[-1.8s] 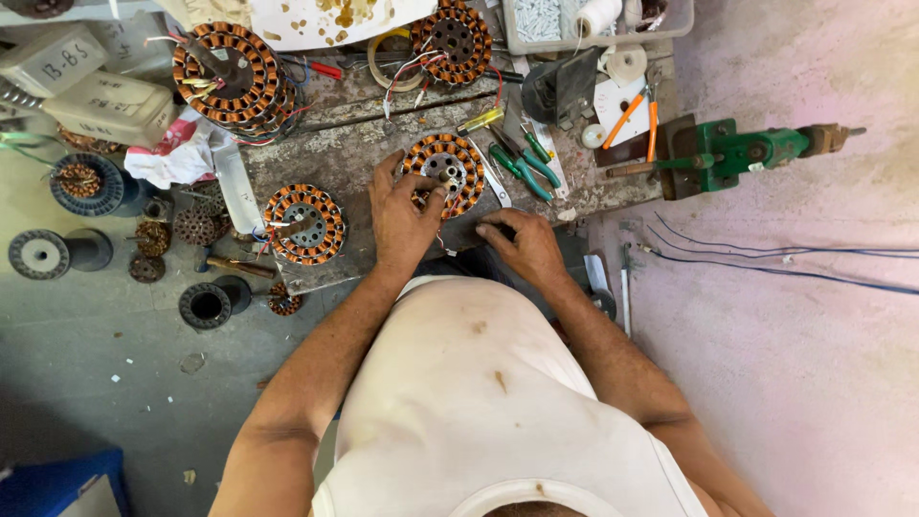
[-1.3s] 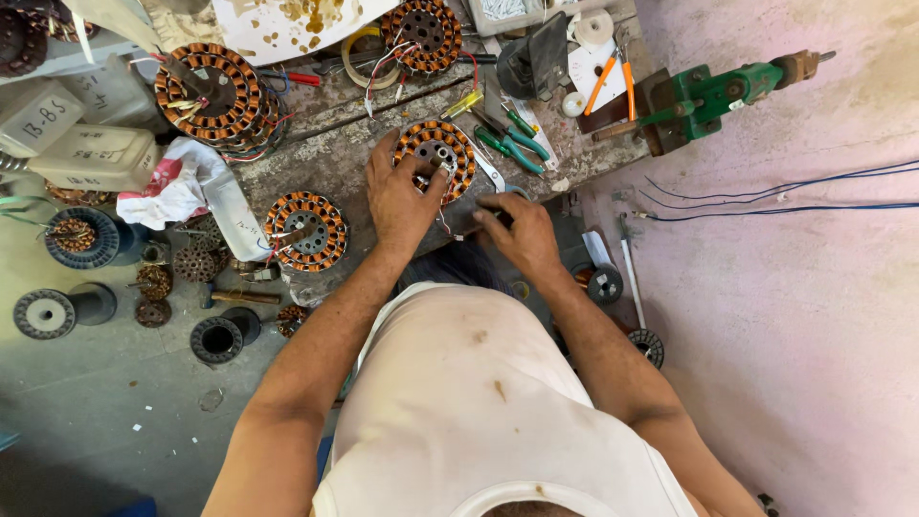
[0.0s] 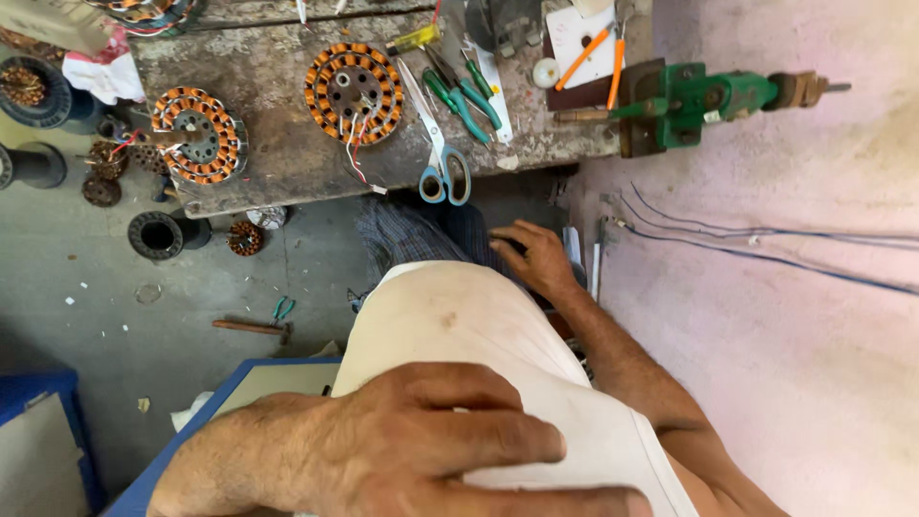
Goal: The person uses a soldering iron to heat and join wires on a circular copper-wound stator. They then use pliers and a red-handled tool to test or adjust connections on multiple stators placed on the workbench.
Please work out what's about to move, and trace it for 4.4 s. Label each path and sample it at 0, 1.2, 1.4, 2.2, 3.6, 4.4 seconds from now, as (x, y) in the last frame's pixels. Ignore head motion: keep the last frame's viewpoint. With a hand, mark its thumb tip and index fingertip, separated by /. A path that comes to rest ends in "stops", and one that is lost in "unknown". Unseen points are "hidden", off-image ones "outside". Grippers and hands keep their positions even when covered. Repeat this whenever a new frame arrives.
red-handled corded tool: hidden hidden hidden (451, 214) (252, 271) (446, 226)
red-and-blue-handled pliers: hidden hidden hidden (472, 200) (249, 367) (380, 293)
left hand: (507, 516)/(570, 481) (313, 362)/(299, 355) (332, 362)/(317, 353) (329, 346)/(316, 330) (262, 369)/(291, 334) (405, 297)/(417, 275)
right hand: (493, 242)/(493, 228) (466, 157)/(480, 146) (470, 152)/(482, 143) (467, 204)/(479, 202) (305, 335)/(331, 334) (447, 256)/(435, 214)

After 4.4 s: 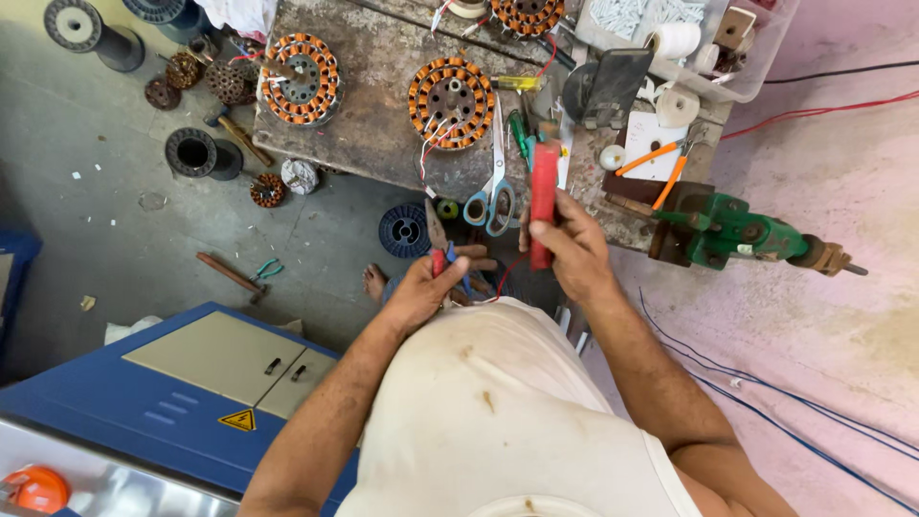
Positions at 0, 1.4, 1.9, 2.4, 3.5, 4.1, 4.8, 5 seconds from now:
red-handled corded tool: (543, 203) (369, 146) (382, 193) (385, 205) (555, 175) (566, 177) stops
red-and-blue-handled pliers: (442, 251) (336, 158) (354, 213) (356, 225) (474, 219) (481, 212) (480, 216) (487, 213)
left hand: (467, 263)/(483, 249) (350, 153)/(385, 147) (373, 207)/(397, 195) (378, 223)/(405, 216) (488, 217)/(499, 219) (492, 210)/(507, 210) (494, 216)/(506, 216) (503, 212)/(514, 213)
right hand: (535, 230)/(533, 190) outside unknown

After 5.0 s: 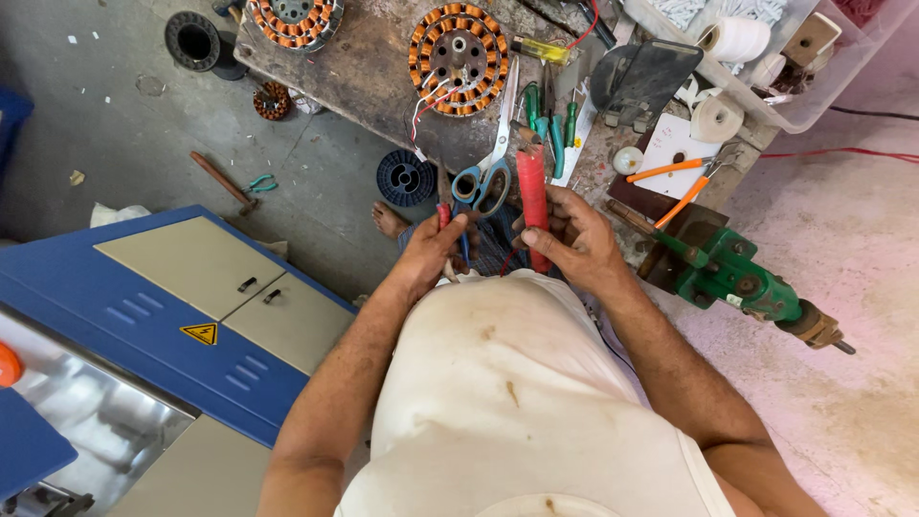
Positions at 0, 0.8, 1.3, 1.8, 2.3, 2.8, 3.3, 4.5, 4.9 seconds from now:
red-handled corded tool: (533, 203) (518, 200) (438, 143) (452, 132) (455, 133) (506, 166) (520, 150) stops
red-and-blue-handled pliers: (448, 211) (431, 215) (442, 203) (438, 200) (441, 200) (429, 204) stops
left hand: (463, 216)/(477, 217) (444, 217)/(456, 219) (456, 213)/(462, 211) (452, 211)/(460, 209) (454, 207)/(466, 206) (440, 202)/(451, 212) stops
right hand: (529, 235)/(531, 194) (509, 226)/(512, 188) (425, 164)/(412, 141) (429, 152)/(424, 137) (431, 152)/(427, 135) (493, 191)/(512, 134) (520, 151)/(527, 110) (514, 153)/(516, 114) (518, 151)/(523, 111)

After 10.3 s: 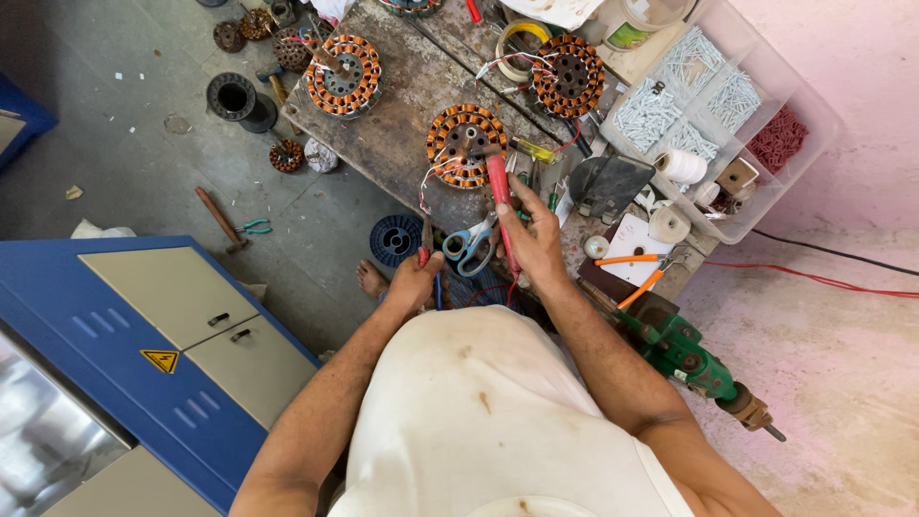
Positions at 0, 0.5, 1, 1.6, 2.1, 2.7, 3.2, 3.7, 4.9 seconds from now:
red-handled corded tool: (503, 208) (498, 209) (496, 210) (533, 205) (515, 162) (510, 155) stops
right hand: (500, 209)/(509, 177) (496, 209)/(505, 176) (495, 208)/(505, 176) (526, 206)/(541, 168) (518, 171)/(515, 140) (514, 167)/(505, 140) stops

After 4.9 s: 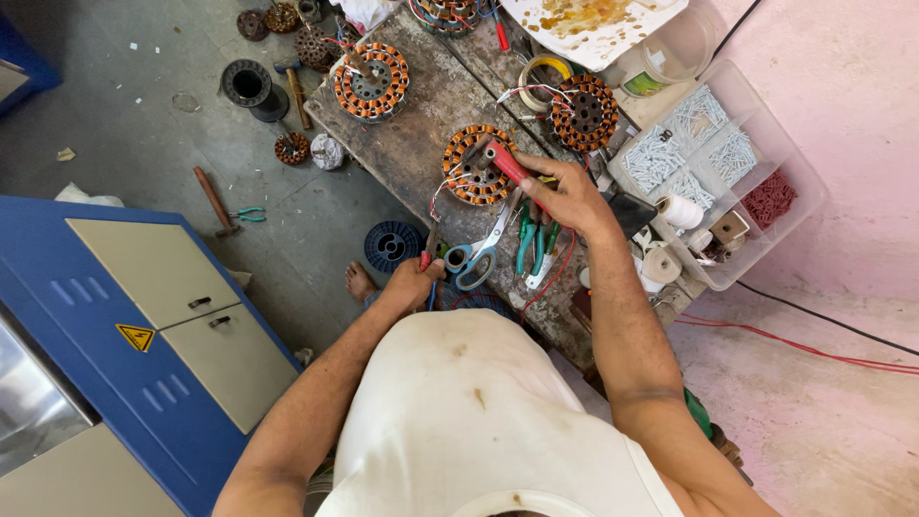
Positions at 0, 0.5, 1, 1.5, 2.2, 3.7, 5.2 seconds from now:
red-handled corded tool: (515, 172) (517, 171) (517, 171) (516, 169) (516, 169) (547, 176) (515, 225)
red-and-blue-handled pliers: (429, 258) (429, 259) (430, 260) (430, 260) (430, 261) (426, 264) (430, 218)
left hand: (441, 261)/(441, 276) (441, 263)/(441, 279) (442, 263)/(441, 279) (442, 263)/(442, 279) (442, 264)/(441, 279) (439, 266)/(443, 281) (433, 221)/(450, 234)
right hand: (522, 185)/(515, 159) (522, 183)/(515, 157) (523, 182)/(516, 157) (523, 182)/(517, 155) (523, 182)/(516, 155) (547, 180)/(550, 148) (513, 245)/(534, 212)

